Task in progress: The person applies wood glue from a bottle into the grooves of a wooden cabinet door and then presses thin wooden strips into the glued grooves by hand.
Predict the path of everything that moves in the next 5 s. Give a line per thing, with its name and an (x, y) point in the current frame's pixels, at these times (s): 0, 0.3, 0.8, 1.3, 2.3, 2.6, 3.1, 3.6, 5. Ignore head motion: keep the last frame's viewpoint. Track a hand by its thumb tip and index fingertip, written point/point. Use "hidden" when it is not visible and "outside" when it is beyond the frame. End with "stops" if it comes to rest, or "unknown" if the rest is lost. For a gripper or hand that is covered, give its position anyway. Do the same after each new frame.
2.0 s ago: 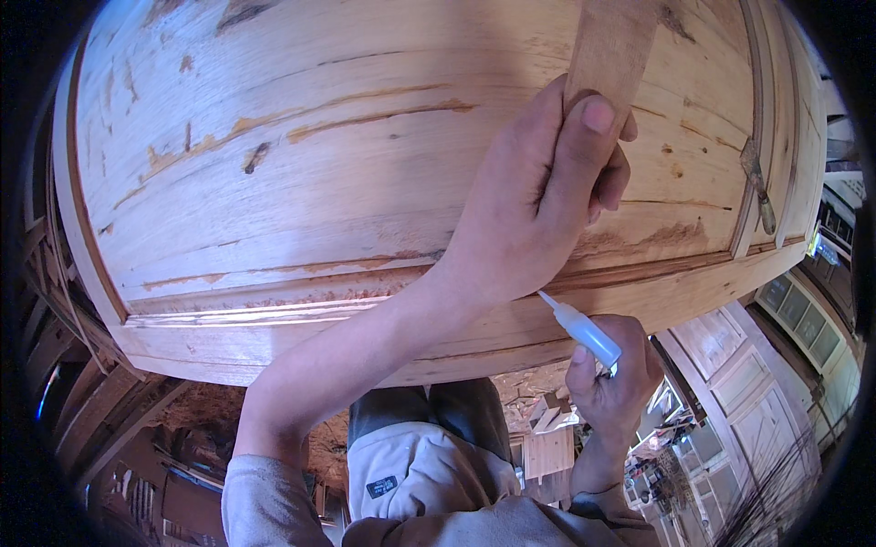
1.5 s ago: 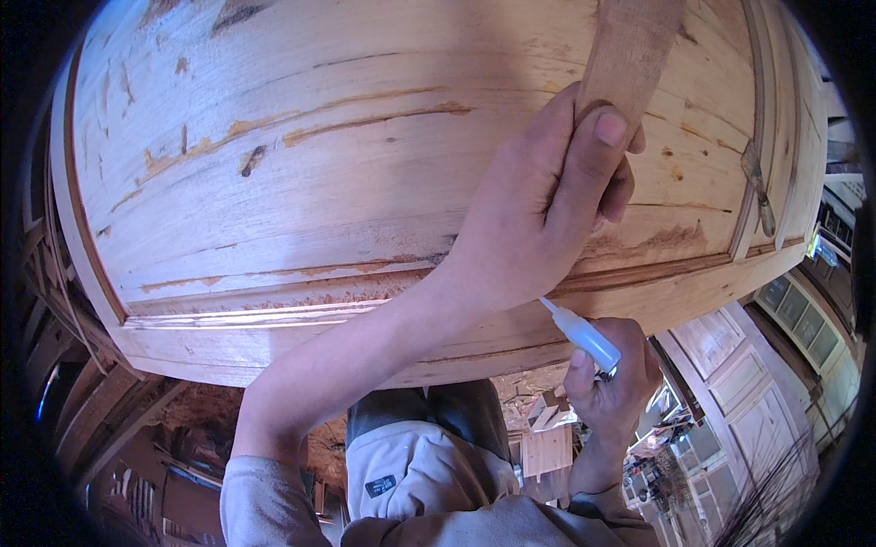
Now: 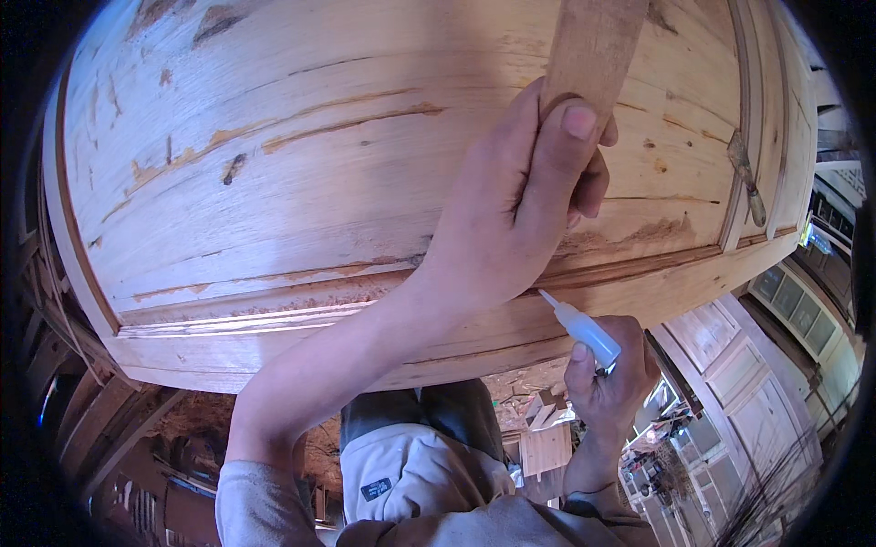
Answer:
small white glue bottle: (586, 332) (586, 333) (590, 330) (595, 332) (601, 331) (608, 331) (612, 330) (652, 321) (627, 304)
thin flat wooden strip: (582, 93) (567, 92) (566, 92) (566, 92) (562, 91) (561, 90) (561, 91) (549, 92) (550, 87)
right hand: (575, 342)/(593, 325) (576, 342)/(594, 325) (577, 339)/(597, 323) (584, 341)/(601, 327) (591, 338)/(607, 325) (597, 337)/(614, 328) (600, 338)/(618, 329) (654, 336)/(659, 302) (637, 308)/(637, 298)

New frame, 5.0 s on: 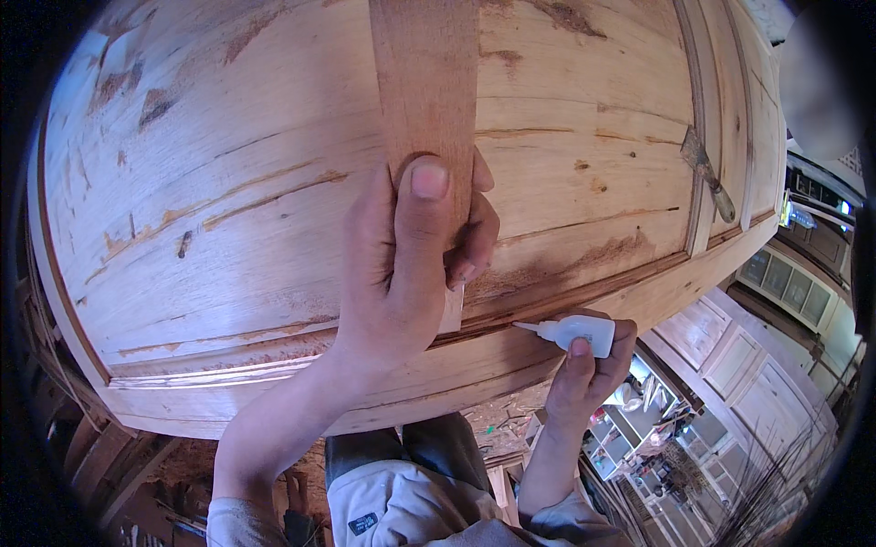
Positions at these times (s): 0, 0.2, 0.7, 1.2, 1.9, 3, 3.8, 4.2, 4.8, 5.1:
small white glue bottle: (578, 334) (578, 334) (584, 333) (588, 331) (595, 327) (614, 323) (617, 320) (618, 319) (620, 317) (629, 316)
right hand: (586, 338)/(591, 325) (587, 338)/(593, 326) (589, 336)/(597, 329) (598, 337)/(601, 328) (601, 331)/(609, 324) (633, 324)/(627, 317) (621, 324)/(647, 296) (623, 323)/(640, 299) (627, 320)/(642, 297) (635, 320)/(650, 297)

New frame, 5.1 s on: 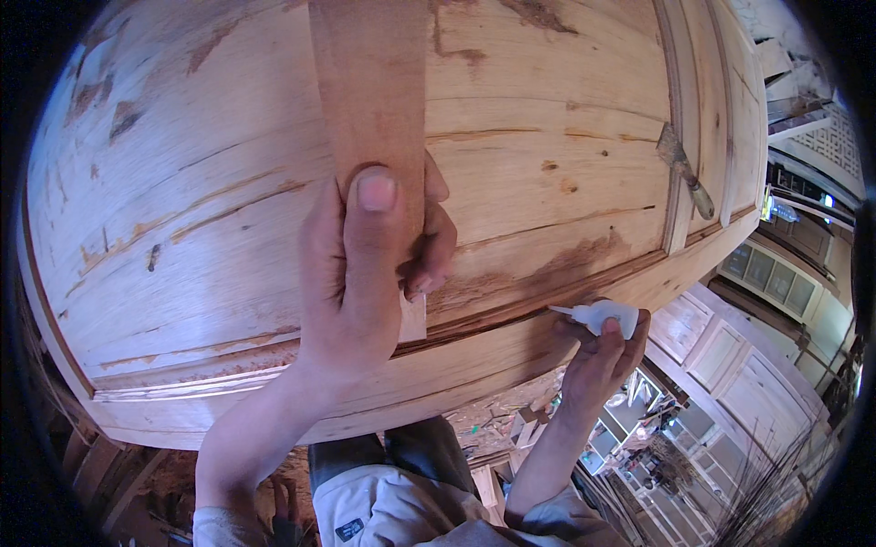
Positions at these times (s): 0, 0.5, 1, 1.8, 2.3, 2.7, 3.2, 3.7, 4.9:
small white glue bottle: (605, 317) (604, 318) (621, 315) (608, 317) (610, 315) (605, 314) (608, 313) (621, 312) (624, 309)
thin flat wooden strip: (378, 152) (378, 152) (373, 156) (344, 162) (359, 160) (352, 160) (354, 160) (352, 160) hidden
left hand: (359, 169)/(429, 191) (354, 166)/(428, 197) (351, 169)/(420, 194) (327, 182)/(400, 194) (329, 176)/(404, 191) (320, 175)/(404, 191) stops
right hand: (611, 321)/(627, 297) (611, 320)/(627, 298) (631, 320)/(648, 297) (622, 317)/(619, 317) (621, 319)/(631, 302) (612, 317)/(624, 300) (614, 317)/(631, 294) (638, 310)/(632, 309) (637, 309)/(642, 291)

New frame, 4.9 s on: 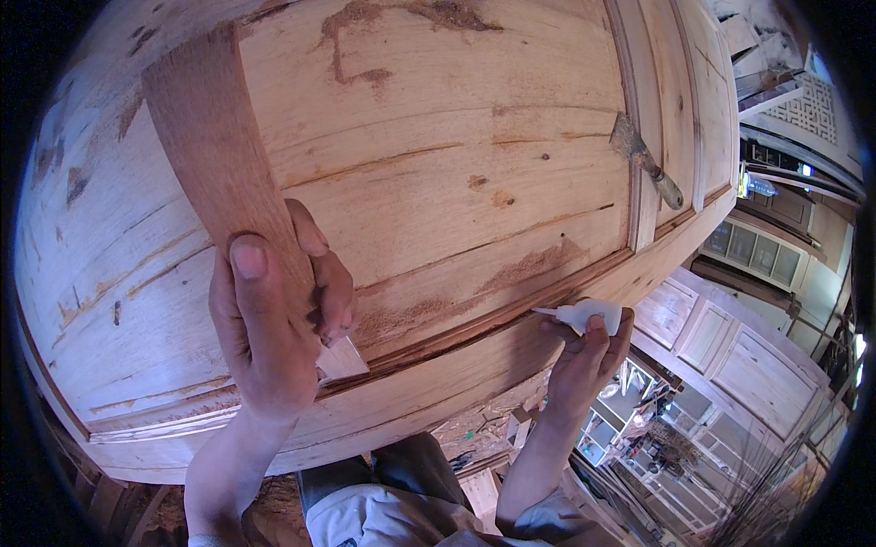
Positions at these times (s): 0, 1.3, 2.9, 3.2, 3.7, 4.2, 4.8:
small white glue bottle: (587, 316) (590, 312) (599, 309) (598, 309) (602, 308) stops
right hand: (601, 316)/(606, 295) (606, 311)/(609, 295) (614, 310)/(619, 290) (614, 310)/(621, 294) (615, 308)/(627, 289) (616, 312)/(630, 294) (617, 320)/(618, 312)

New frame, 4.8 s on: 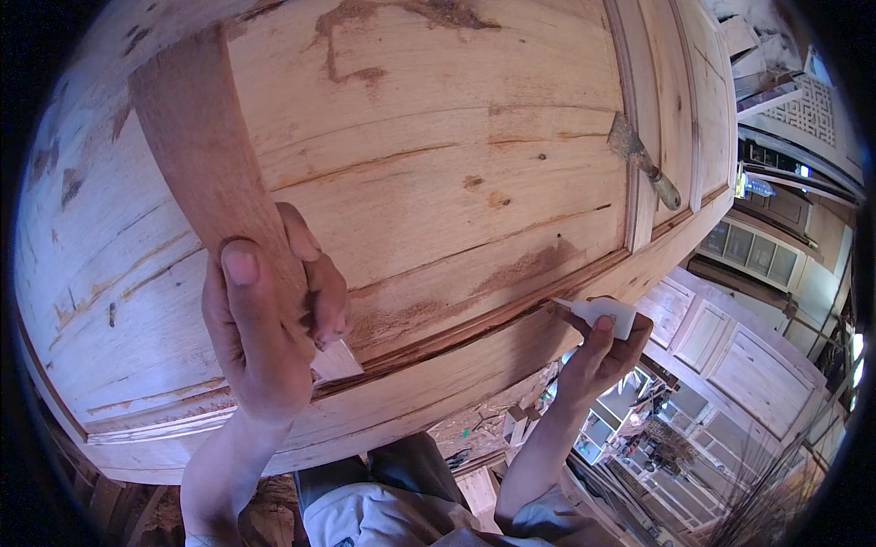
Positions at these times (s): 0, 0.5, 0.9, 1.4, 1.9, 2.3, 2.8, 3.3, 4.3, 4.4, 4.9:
small white glue bottle: (602, 313) (599, 314) (632, 316) (630, 298) (628, 293) (628, 293) (629, 292) (630, 293) (756, 485) (770, 490) (769, 510)
thin flat wooden strip: (238, 223) (231, 228) (265, 218) (230, 214) (258, 218) (232, 210) (203, 233) (117, 368) (158, 342) (114, 333) (126, 316)
left hand: (209, 242)/(294, 239) (206, 254)/(287, 245) (244, 255)/(310, 234) (229, 254)/(293, 238) (235, 265)/(314, 238) (221, 238)/(299, 234) (180, 255)/(265, 235) (83, 350)/(132, 316) (168, 340)/(155, 337) (132, 317)/(106, 319) (142, 317)/(128, 311)
right hand: (613, 322)/(614, 313) (610, 321)/(613, 314) (642, 327)/(663, 313) (647, 312)/(634, 295) (644, 304)/(627, 287) (646, 305)/(634, 291) (644, 303)/(636, 288) (621, 306)/(627, 297) (760, 491)/(764, 473) (772, 498)/(777, 480) (769, 520)/(772, 506)

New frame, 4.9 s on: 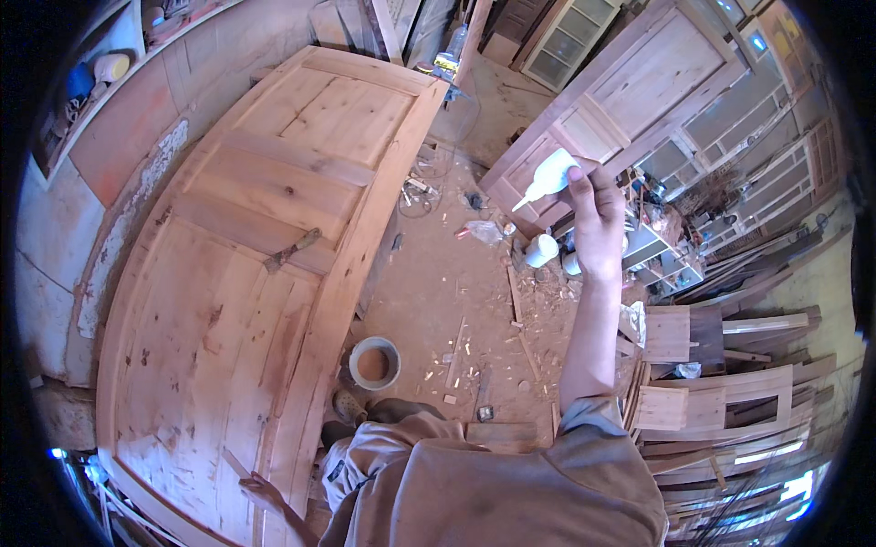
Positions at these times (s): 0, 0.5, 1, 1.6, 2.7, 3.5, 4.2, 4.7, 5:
small white glue bottle: (549, 176) (427, 218) (338, 302) (327, 308) stops
thin flat wooden strip: (248, 479) (262, 478) (259, 491) (257, 504) stops
left hand: (253, 472)/(248, 478) (265, 474)/(253, 478) (264, 492)/(256, 496) (265, 504)/(258, 510) stops
right hand: (572, 171)/(560, 165) (439, 216)/(435, 210) (339, 298)/(339, 294) (322, 304)/(330, 299) (317, 308)/(325, 296) (319, 307)/(327, 295) stops

